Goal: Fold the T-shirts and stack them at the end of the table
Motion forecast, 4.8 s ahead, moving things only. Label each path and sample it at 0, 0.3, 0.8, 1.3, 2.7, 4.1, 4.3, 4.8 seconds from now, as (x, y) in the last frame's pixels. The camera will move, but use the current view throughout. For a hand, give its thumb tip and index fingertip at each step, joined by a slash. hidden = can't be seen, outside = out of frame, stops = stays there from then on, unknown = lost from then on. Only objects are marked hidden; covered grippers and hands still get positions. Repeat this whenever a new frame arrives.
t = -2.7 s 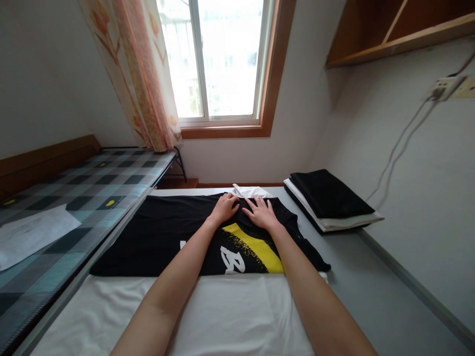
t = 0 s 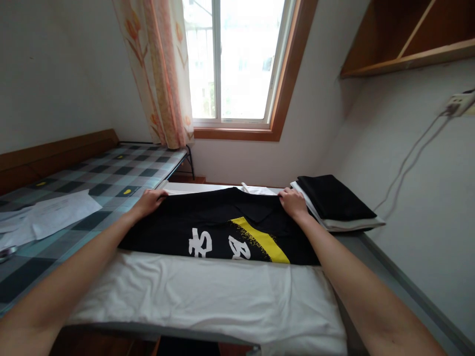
black T-shirt with yellow and white print: (221, 226) (221, 228) (221, 234) (223, 235) (222, 216) stops
left hand: (165, 198)/(169, 198) (164, 208)/(171, 207) (144, 221)/(151, 220) (170, 243)/(175, 227) (232, 218)/(236, 211) (237, 208)/(237, 209) (235, 212)/(235, 201) (231, 212)/(227, 200)
right hand: (281, 197)/(278, 197) (281, 202)/(279, 201) (298, 222)/(292, 220) (289, 232)/(281, 222) (291, 214)/(285, 208) (279, 210)/(278, 211) (262, 207)/(264, 201) (271, 206)/(280, 202)

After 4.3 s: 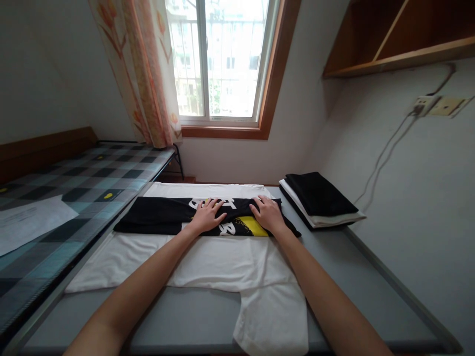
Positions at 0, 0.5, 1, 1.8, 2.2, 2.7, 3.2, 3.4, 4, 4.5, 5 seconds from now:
right hand: (252, 206)/(254, 200) (261, 205)/(270, 200) (255, 206)/(260, 197) (253, 207)/(259, 201) (260, 206)/(267, 201) (259, 207)/(262, 201) (248, 210)/(254, 202) stops

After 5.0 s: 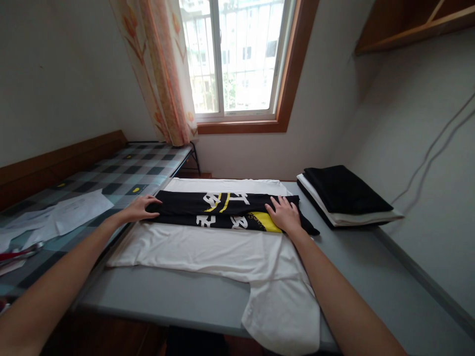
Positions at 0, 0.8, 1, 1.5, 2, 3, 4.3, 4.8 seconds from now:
left hand: (158, 211)/(158, 204) (152, 203)/(160, 206) (149, 207)/(160, 206) (159, 207)/(167, 205) (163, 205)/(169, 206) (187, 204)/(187, 196) (163, 190)/(163, 191) unknown

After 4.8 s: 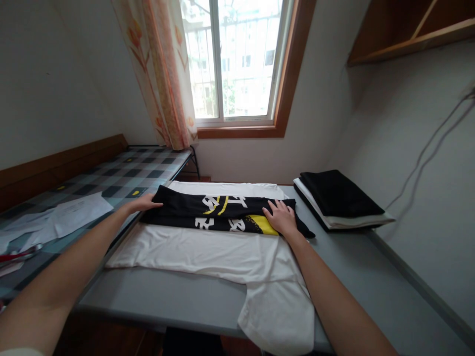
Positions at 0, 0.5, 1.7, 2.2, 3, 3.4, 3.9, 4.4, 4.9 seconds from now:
black T-shirt with yellow and white print: (222, 213) (230, 214) (239, 214) stops

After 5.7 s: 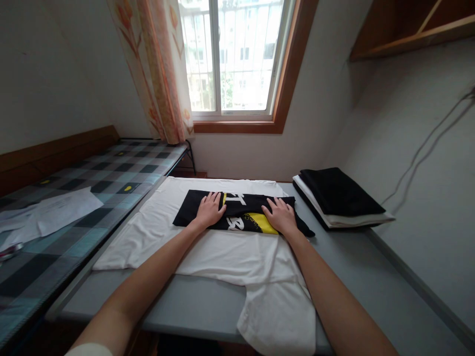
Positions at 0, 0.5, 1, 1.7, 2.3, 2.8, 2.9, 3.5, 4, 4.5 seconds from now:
black T-shirt with yellow and white print: (237, 212) (237, 212) (237, 212) (237, 212) (237, 212) (238, 212) (238, 212) (238, 213) (225, 211) (221, 211)
right hand: (263, 207)/(268, 200) (263, 207)/(268, 199) (263, 206)/(268, 199) (285, 202)/(293, 197) (287, 203)/(296, 189) (286, 205)/(290, 202) (285, 206)/(290, 202) (289, 208)/(292, 210) (244, 191)/(247, 188) (241, 190)/(238, 191)

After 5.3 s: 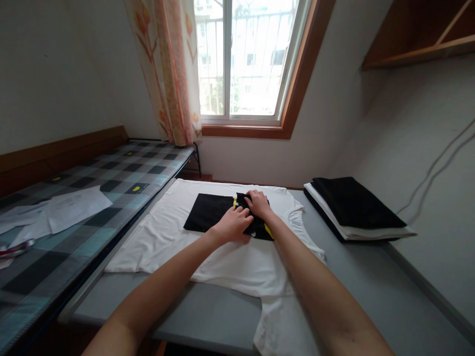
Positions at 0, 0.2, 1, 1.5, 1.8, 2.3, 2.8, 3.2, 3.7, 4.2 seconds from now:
black T-shirt with yellow and white print: (230, 215) (230, 215) (230, 215) (230, 216) (230, 216) (230, 217) (255, 215) (254, 217) (255, 218) (233, 214)
left hand: (249, 239)/(249, 225) (254, 235)/(252, 229) (239, 231)/(241, 233) (241, 214)/(246, 206) (241, 214)/(243, 203) (238, 211)/(234, 203) (243, 207)/(241, 202) (226, 202)/(225, 198) (225, 204)/(224, 198) (229, 189)/(236, 198)
right hand: (246, 198)/(246, 197) (246, 197)/(245, 196) (240, 199)/(239, 196) (248, 217)/(251, 204) (259, 212)/(263, 204) (264, 210)/(262, 213) (284, 207)/(285, 206) (288, 213)/(288, 213) (288, 213)/(290, 212) (252, 206)/(245, 199)

